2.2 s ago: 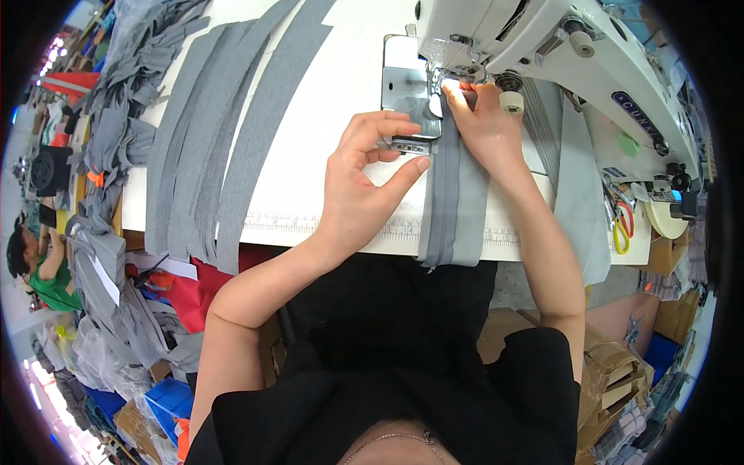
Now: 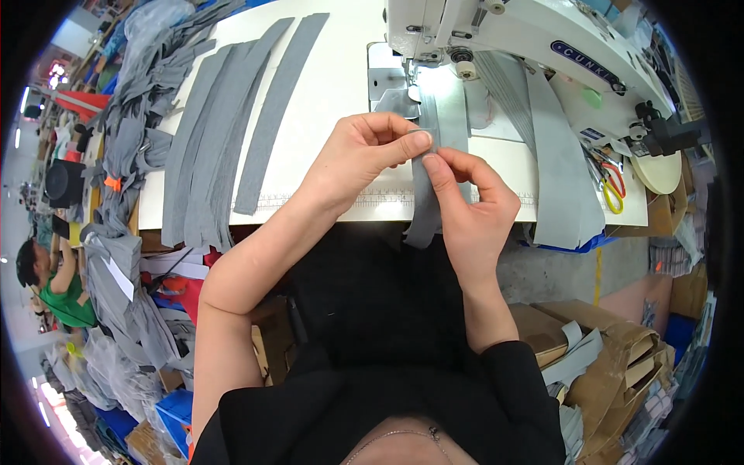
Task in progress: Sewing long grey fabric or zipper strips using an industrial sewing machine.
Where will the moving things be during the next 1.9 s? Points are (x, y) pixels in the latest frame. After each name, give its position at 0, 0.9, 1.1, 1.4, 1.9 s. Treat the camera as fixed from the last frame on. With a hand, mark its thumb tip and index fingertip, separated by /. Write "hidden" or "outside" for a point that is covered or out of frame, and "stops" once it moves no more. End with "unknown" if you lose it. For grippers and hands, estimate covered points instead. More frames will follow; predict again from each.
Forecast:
long grey fabric strip: (425, 174) (412, 164) (419, 166) stops
left hand: (424, 141)/(425, 141) (394, 102)/(393, 90) (398, 124)/(398, 110) (400, 127)/(407, 105) (398, 131)/(410, 109)
right hand: (431, 162)/(438, 155) (420, 145)/(417, 140) (429, 140)/(428, 136) (422, 130)/(435, 124) (413, 122)/(426, 118)

